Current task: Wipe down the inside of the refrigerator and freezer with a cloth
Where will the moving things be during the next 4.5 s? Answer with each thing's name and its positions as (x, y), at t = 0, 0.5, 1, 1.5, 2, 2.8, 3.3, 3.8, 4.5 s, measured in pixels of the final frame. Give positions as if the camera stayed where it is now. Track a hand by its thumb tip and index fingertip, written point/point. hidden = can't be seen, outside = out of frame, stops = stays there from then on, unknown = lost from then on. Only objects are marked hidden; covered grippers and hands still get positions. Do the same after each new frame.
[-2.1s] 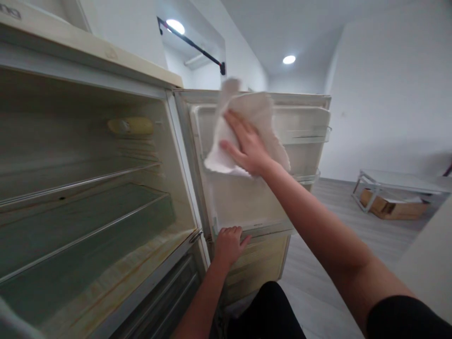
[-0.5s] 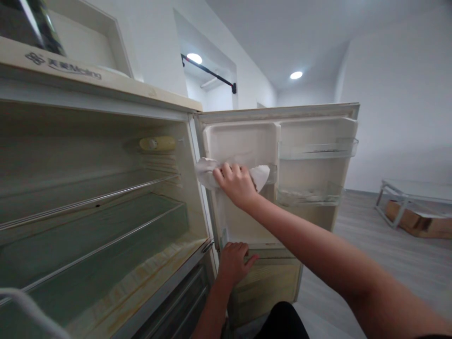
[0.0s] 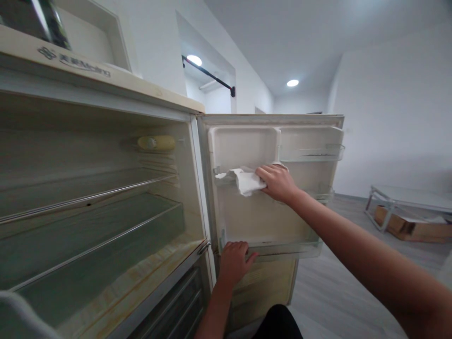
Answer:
white cleaning cloth: (250, 180) (239, 107) (249, 146) (245, 159) (241, 172) (283, 140) (300, 142) (316, 148) (313, 114)
left hand: (256, 253)/(247, 255) (258, 248)/(251, 249) (256, 254)/(247, 256) (255, 257)/(245, 258) (250, 262)/(240, 263) (254, 258)/(243, 260) (255, 255)/(244, 258) (252, 257)/(242, 259) (254, 259)/(242, 261)
right hand: (256, 184)/(257, 179) (233, 150)/(229, 135) (252, 159)/(247, 142) unknown

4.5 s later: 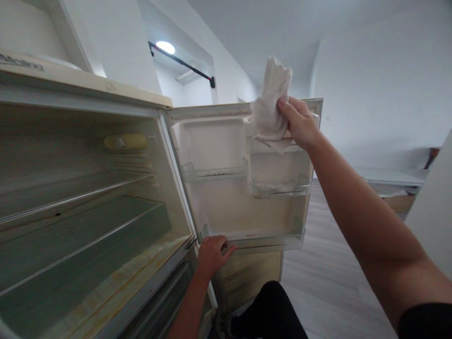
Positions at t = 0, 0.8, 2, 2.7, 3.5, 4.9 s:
white cleaning cloth: (272, 105) (284, 132) (269, 145) (255, 179) (260, 175) (294, 171)
left hand: (235, 247)/(225, 250) (236, 245)/(226, 249) (231, 243)/(226, 248) (222, 250)/(219, 254) (229, 247)/(221, 253) (235, 246)/(225, 250)
right hand: (272, 102)/(263, 117) (262, 155)/(253, 139) (260, 160)/(248, 141) (260, 182)/(261, 182) (259, 172)/(260, 165) (294, 175)/(283, 172)

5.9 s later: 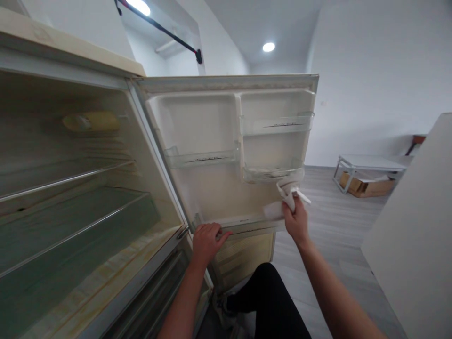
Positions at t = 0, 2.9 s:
white cleaning cloth: (286, 200) (238, 210)
left hand: (228, 231)/(220, 236) (236, 304)/(228, 273)
right hand: (286, 203)/(286, 195) (246, 233)/(239, 230)

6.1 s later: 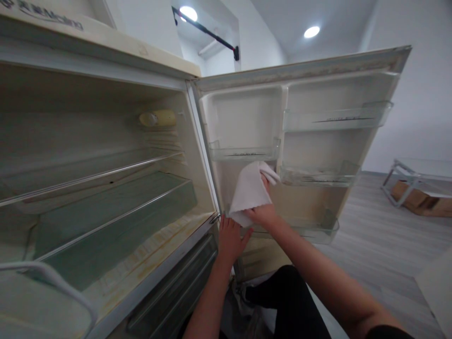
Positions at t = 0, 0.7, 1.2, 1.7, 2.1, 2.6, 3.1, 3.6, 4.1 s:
white cleaning cloth: (251, 190) (237, 179) (251, 184) (293, 195) (294, 197) (263, 199) (239, 193) (276, 197) (246, 205)
right hand: (243, 201)/(242, 182) (239, 184)/(239, 171) (250, 194)/(247, 179) (308, 201)/(309, 198) (305, 199)/(297, 193) (274, 199)/(272, 199) (242, 199)/(233, 191) (293, 200)/(282, 196) (248, 207)/(244, 206)

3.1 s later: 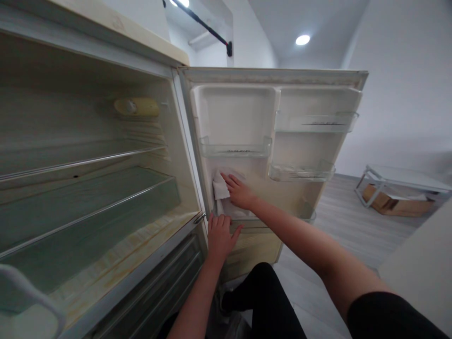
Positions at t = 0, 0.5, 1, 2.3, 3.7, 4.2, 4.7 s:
white cleaning cloth: (226, 192) (263, 198) (233, 205) (276, 197) hidden (265, 216) (268, 216)
right hand: (229, 199)/(220, 191) (280, 200)/(269, 196) (235, 206)/(231, 206) (282, 196)/(279, 195) unknown

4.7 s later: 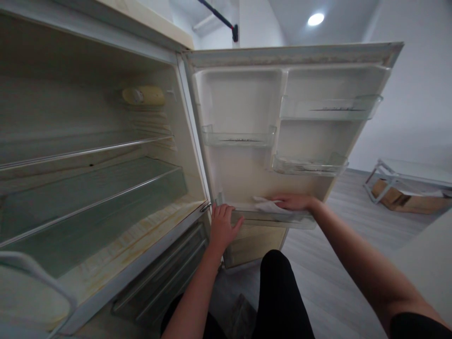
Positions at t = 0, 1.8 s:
white cleaning cloth: (271, 206) (249, 211)
left hand: (242, 218)/(236, 210) (234, 219)/(224, 201)
right hand: (274, 206)/(269, 209) (232, 210)/(231, 210)

